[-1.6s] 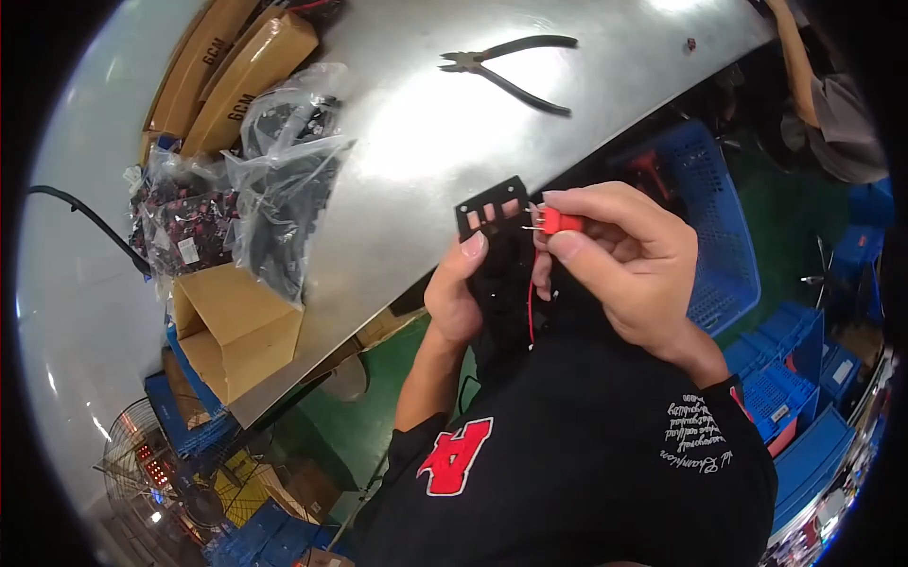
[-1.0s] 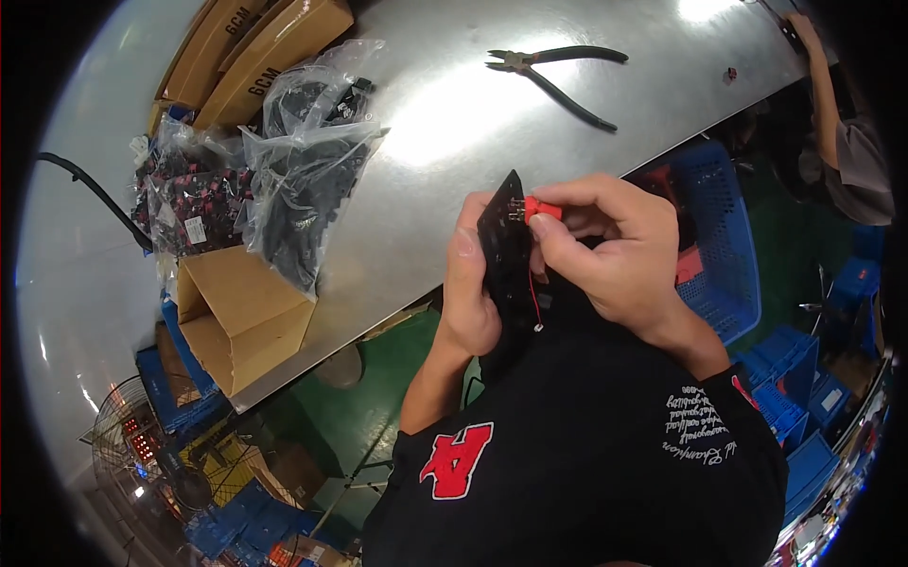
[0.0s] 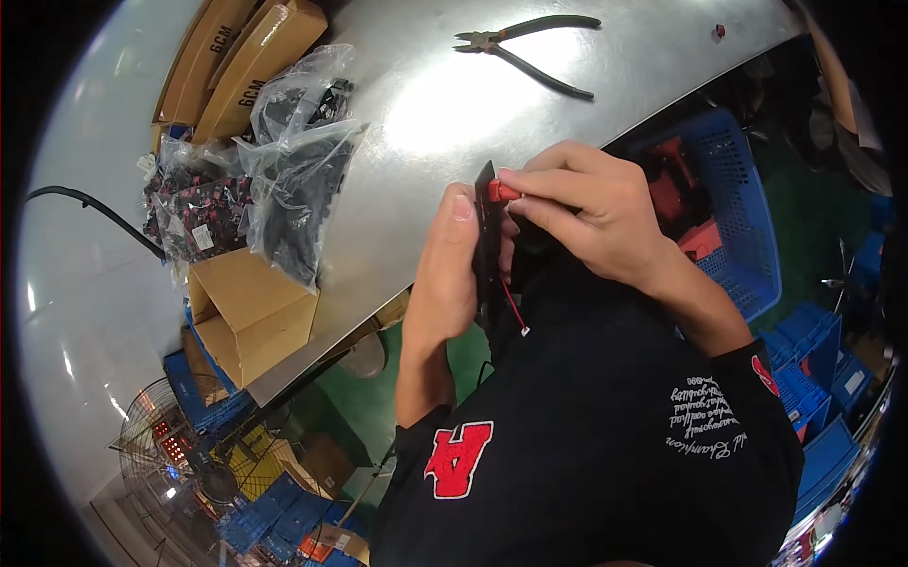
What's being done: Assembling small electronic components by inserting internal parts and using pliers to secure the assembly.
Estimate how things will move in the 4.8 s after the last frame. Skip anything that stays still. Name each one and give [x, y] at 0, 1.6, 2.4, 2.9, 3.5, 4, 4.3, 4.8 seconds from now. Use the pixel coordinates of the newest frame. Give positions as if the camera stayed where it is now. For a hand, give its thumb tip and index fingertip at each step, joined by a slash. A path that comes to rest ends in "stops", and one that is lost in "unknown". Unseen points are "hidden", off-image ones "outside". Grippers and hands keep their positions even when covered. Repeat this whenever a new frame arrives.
black plastic panel with wire: [488, 244] [472, 199] [457, 188] [459, 176] [457, 188] stops
red switch with metal pins: [502, 191] [481, 178] [478, 152] [488, 135] hidden hidden hidden hidden
small red retaining clip: hidden hidden hidden [525, 122] [485, 141] stops
left hand: [446, 190]/[503, 208] [512, 206]/[460, 187] [511, 180]/[453, 162] [517, 166]/[464, 144] [513, 182]/[464, 152] stops

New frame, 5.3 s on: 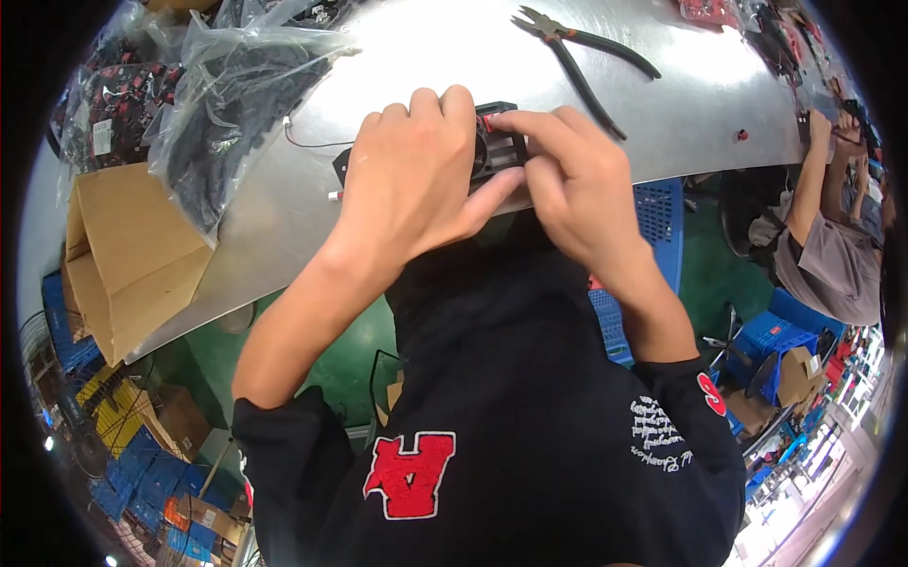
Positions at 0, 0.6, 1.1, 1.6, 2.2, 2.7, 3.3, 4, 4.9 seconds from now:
black-handled cutting pliers: [556, 34] [539, 47] [613, 73] [637, 66] [599, 83] [624, 202] [552, 104] [556, 104] [537, 114]
right hand: [545, 149]/[507, 121] outside outside outside [552, 92]/[564, 3] [569, 211]/[605, 150] [763, 35]/outside [757, 42]/outside [792, 60]/outside

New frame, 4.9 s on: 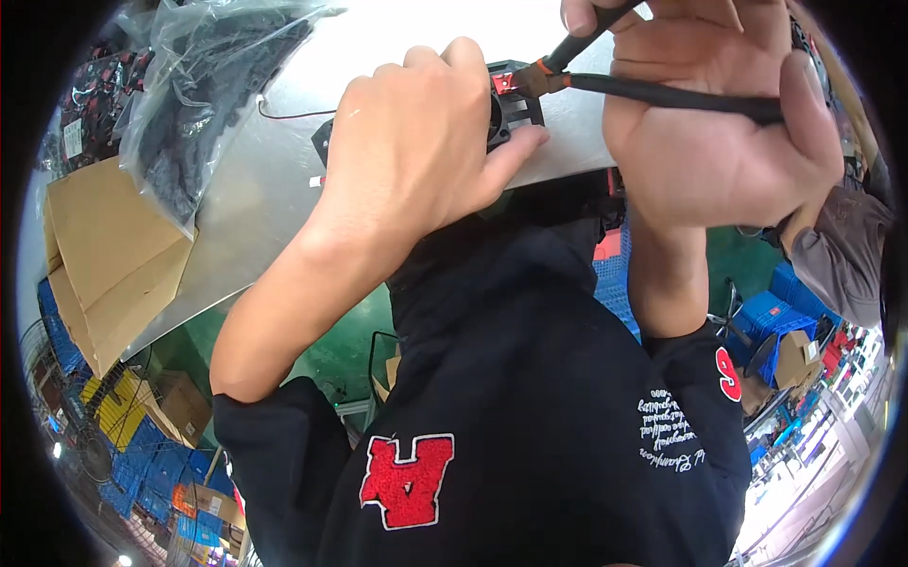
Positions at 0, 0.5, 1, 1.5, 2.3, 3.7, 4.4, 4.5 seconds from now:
black-handled cutting pliers: [556, 75] [573, 48] [587, 26] [549, 49] [600, 35] [561, 46] [572, 64] [572, 61]
black plastic panel with wire: [431, 119] [406, 112] [435, 114] [436, 117] stops
left hand: [521, 131]/[447, 98] [494, 146]/[500, 86] [528, 135]/[450, 97] [527, 132]/[448, 97] [523, 133]/[461, 89] [530, 133]/[454, 102] [533, 136]/[455, 98] [533, 133]/[455, 94]

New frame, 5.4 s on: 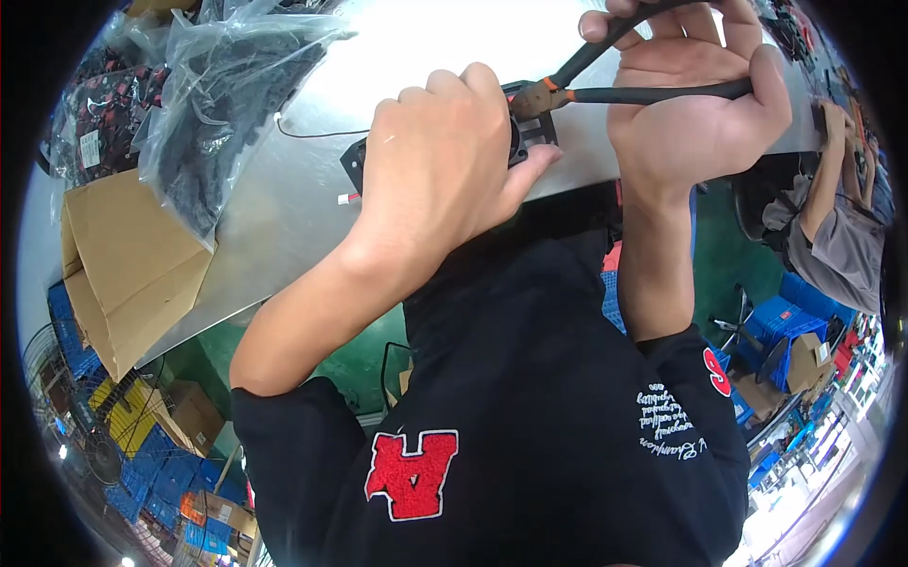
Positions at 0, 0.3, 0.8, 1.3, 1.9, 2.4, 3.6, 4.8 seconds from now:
black-handled cutting pliers: [555, 94] [576, 90] [565, 88] [564, 77] [580, 21] stops
black plastic panel with wire: [451, 139] [457, 136] [452, 135] [457, 144] [475, 125] hidden hidden hidden
small red retaining clip: [511, 101] [524, 101] [516, 99] [511, 99] [524, 86] hidden hidden hidden
black plastic panel with two wires: hidden hidden hidden hidden hidden [715, 234] [696, 35] [516, 57]
left hand: [543, 148]/[462, 113] [548, 146]/[463, 112] [543, 147]/[461, 114] [535, 146]/[464, 125] [548, 136]/[482, 111] [616, 186]/[611, 131] [629, 7]/[615, 17] [536, 85]/outside
right hand: [764, 52]/outside [833, 77]/outside [809, 54]/outside outside [723, 49]/[736, 48] [721, 231]/[714, 228] [705, 55]/[713, 23] unknown

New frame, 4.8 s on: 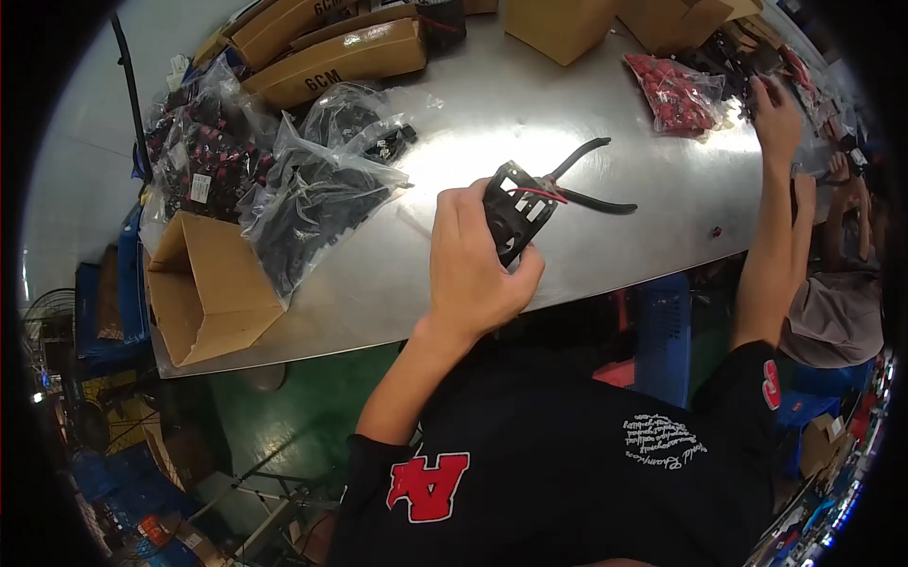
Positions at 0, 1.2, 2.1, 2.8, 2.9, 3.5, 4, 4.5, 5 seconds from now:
black plastic panel with two wires: [508, 220] [526, 289] [507, 268] [491, 260] [479, 257] [467, 250] [471, 238] [472, 241] [481, 243]
red switch with metal pins: hidden [554, 255] [510, 245] [513, 246] [510, 247] [509, 245] [506, 236] [504, 230] [508, 226]
left hand: [521, 238]/[485, 175] [524, 279]/[529, 248] [520, 266]/[502, 242] [517, 279]/[498, 244] [516, 279]/[501, 239] [518, 258]/[494, 236] [525, 254]/[480, 236] [495, 267]/[479, 236] [526, 269]/[476, 225]
right hand: [753, 80]/[759, 76] [558, 269]/[555, 252] [537, 265]/[527, 238] [583, 250]/[572, 222] [542, 255]/[515, 211] [523, 252]/[511, 227] [524, 245]/[515, 224] [516, 244]/[508, 231] [534, 238]/[513, 187]

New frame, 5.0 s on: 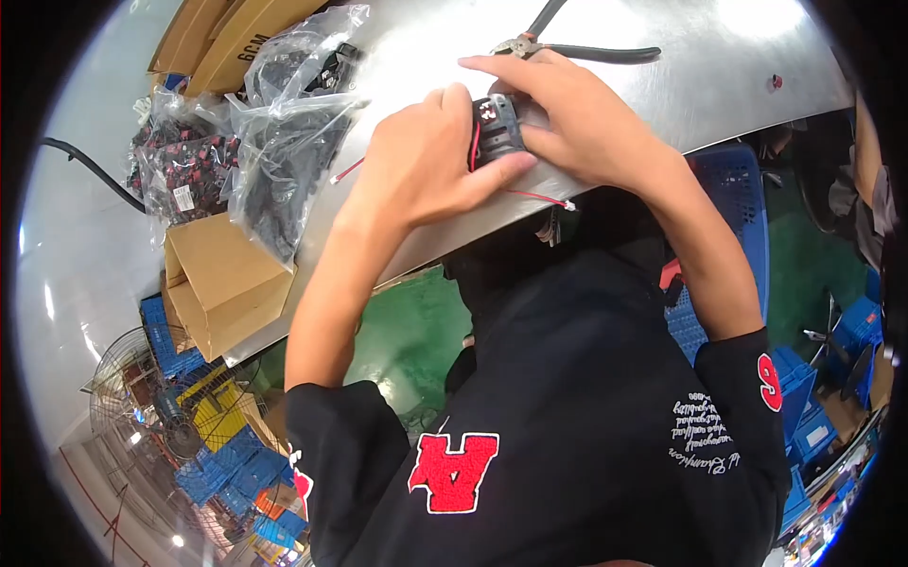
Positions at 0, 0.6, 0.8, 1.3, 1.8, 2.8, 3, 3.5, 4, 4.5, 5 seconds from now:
black plastic panel with two wires: [461, 142] [454, 145] [453, 143] [453, 137] [473, 161] [465, 173] [461, 176] [481, 159] [480, 204] [472, 210] [486, 210]
red switch with metal pins: [488, 112] [496, 120] [494, 120] [490, 112] [507, 121] [511, 147] [503, 147] [509, 132] [514, 143] [500, 144] [508, 142]
left hand: [529, 158]/[453, 123] [526, 154]/[461, 128] [525, 154]/[461, 129] [521, 143]/[457, 128] [541, 157]/[477, 118] [536, 177]/[479, 150] [536, 195]/[473, 151] [549, 197]/[483, 130] [428, 143]/[516, 139] [407, 131]/[524, 168] [439, 126]/[520, 179]
right hand: [529, 118]/[472, 65] [540, 128]/[491, 69] [532, 121]/[484, 74] [531, 118]/[492, 67] [534, 141]/[531, 102] [552, 152]/[522, 132] [553, 158]/[512, 128] [533, 153]/[516, 81] [518, 175]/[524, 120] [528, 160]/[523, 125] [526, 151]/[523, 130]

